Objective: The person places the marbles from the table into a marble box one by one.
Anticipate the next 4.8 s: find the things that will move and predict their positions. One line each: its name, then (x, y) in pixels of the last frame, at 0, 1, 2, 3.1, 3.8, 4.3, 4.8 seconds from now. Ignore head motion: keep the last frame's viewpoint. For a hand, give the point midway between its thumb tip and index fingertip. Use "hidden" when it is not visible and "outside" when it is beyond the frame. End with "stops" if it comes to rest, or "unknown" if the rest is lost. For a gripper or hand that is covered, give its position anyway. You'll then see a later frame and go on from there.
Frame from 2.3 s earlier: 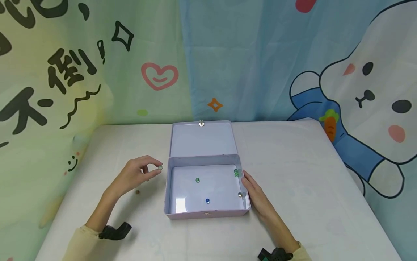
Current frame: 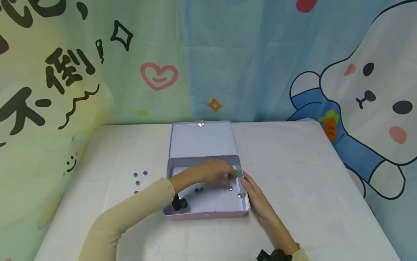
blue glass marble: (136, 175) (136, 175) (136, 175) (139, 167) (178, 153) (218, 164) hidden
left hand: (237, 181) (166, 161) (142, 175) (147, 168) (185, 156) (224, 166) (235, 187)

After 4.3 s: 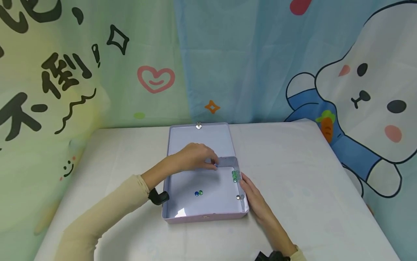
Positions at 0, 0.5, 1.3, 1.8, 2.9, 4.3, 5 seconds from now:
blue glass marble: (216, 165) hidden hidden (234, 184) stops
amber glass marble: (134, 196) (134, 196) (134, 196) (134, 196) (134, 196) (134, 195) (144, 173)
left hand: (222, 168) (233, 188) (234, 191) (233, 177) (138, 177) (144, 195) (153, 173)

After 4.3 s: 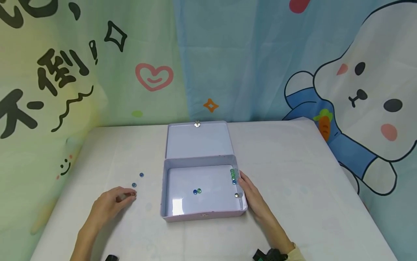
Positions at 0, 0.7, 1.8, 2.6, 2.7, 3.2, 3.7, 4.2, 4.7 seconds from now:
amber glass marble: (133, 194) (143, 171) (231, 181) (228, 193) (232, 189) stops
left hand: (143, 194) (152, 172) (234, 182) (233, 192) (233, 187) (218, 157) (179, 155) (147, 165) (141, 184)

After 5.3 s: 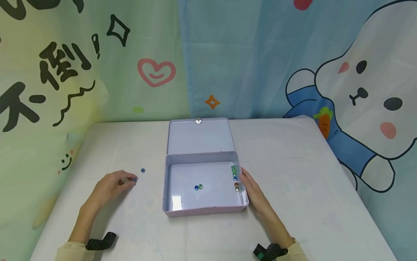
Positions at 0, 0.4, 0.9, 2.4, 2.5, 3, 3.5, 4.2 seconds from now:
light blue glass marble: (135, 179) (135, 179) (140, 159) (223, 181) (224, 183) (200, 188) stops
left hand: (142, 180) (142, 179) (149, 162) (227, 183) (227, 184) (229, 178) (199, 141) (149, 160)

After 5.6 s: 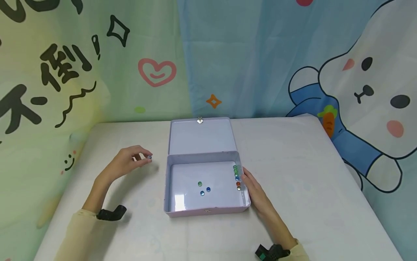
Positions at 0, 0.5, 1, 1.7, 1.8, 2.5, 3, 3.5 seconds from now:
dark blue glass marble: (149, 157) (179, 147) (219, 163) (225, 190) (226, 194) (223, 197) stops
left hand: (158, 159) (185, 150) (224, 166) (231, 194) (232, 194) (234, 186) (213, 142) (165, 148)

